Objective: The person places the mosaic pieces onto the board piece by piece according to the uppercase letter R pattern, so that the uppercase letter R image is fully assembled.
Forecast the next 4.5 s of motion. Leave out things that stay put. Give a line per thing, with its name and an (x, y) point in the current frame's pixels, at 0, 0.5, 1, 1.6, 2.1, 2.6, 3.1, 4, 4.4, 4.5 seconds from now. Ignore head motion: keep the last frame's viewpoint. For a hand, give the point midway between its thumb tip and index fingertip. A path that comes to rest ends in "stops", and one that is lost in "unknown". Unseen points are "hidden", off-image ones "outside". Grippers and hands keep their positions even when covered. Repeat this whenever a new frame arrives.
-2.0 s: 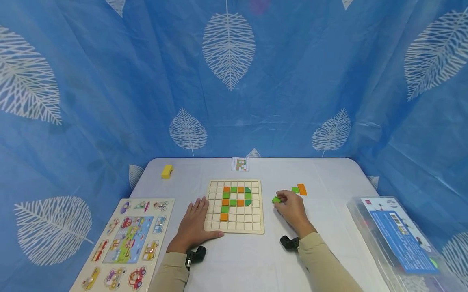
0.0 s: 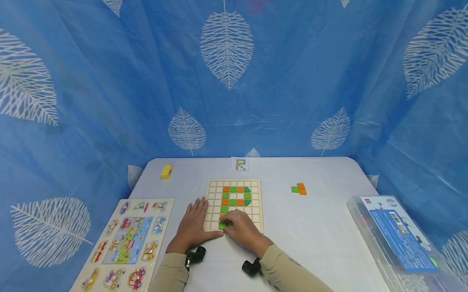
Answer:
right hand: (222, 226) (222, 226) (223, 225) (238, 211) (262, 196) (285, 187) (302, 181) stops

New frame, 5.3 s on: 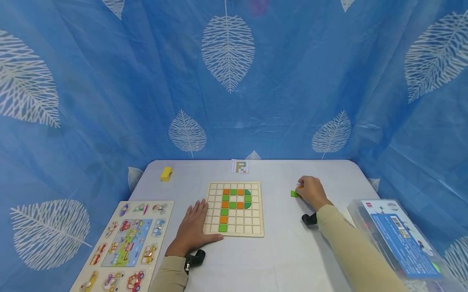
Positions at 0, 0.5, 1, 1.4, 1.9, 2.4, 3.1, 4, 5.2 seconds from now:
orange square mosaic tile: (294, 187) (290, 185) (277, 189) (267, 191) (256, 195) (246, 201) (234, 212) stops
right hand: (301, 186) (288, 186) (275, 188) (266, 190) (254, 196) (245, 202) (232, 213) (229, 213) (253, 204)

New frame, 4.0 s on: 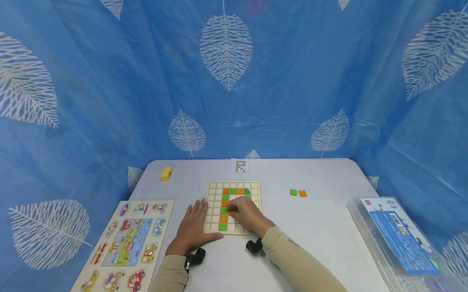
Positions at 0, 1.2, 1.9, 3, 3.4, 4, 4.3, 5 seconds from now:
green square mosaic tile: (293, 192) (293, 192) (293, 192) (293, 192) (293, 192) (293, 192) (288, 193) (266, 200)
right hand: (229, 212) (253, 203) (272, 196) (295, 187) (295, 188) (294, 191) (289, 193) (267, 201)

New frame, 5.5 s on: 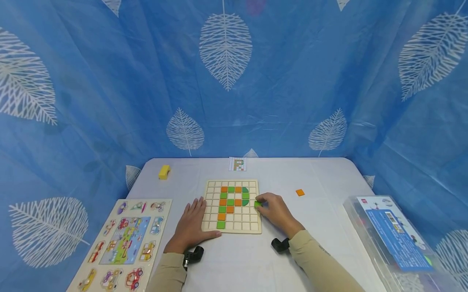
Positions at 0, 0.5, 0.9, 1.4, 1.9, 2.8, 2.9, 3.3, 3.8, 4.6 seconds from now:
green square mosaic tile: (257, 204) (249, 211) (240, 215) stops
right hand: (257, 205) (247, 212) (240, 216) (237, 217) (237, 217) (243, 212) (247, 210) (263, 201) (282, 191) (301, 186)

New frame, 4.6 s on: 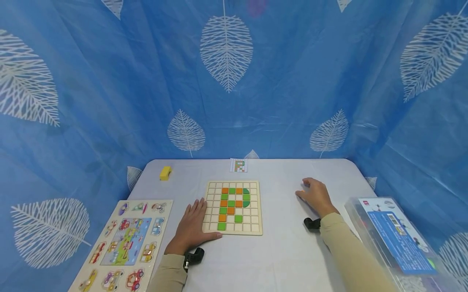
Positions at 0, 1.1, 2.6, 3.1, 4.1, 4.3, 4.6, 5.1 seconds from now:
orange square mosaic tile: hidden (301, 192) (273, 197) (260, 207) (246, 225) (246, 226) (246, 226) hidden
right hand: (302, 187) (302, 191) (273, 197) (259, 208) (244, 228) stops

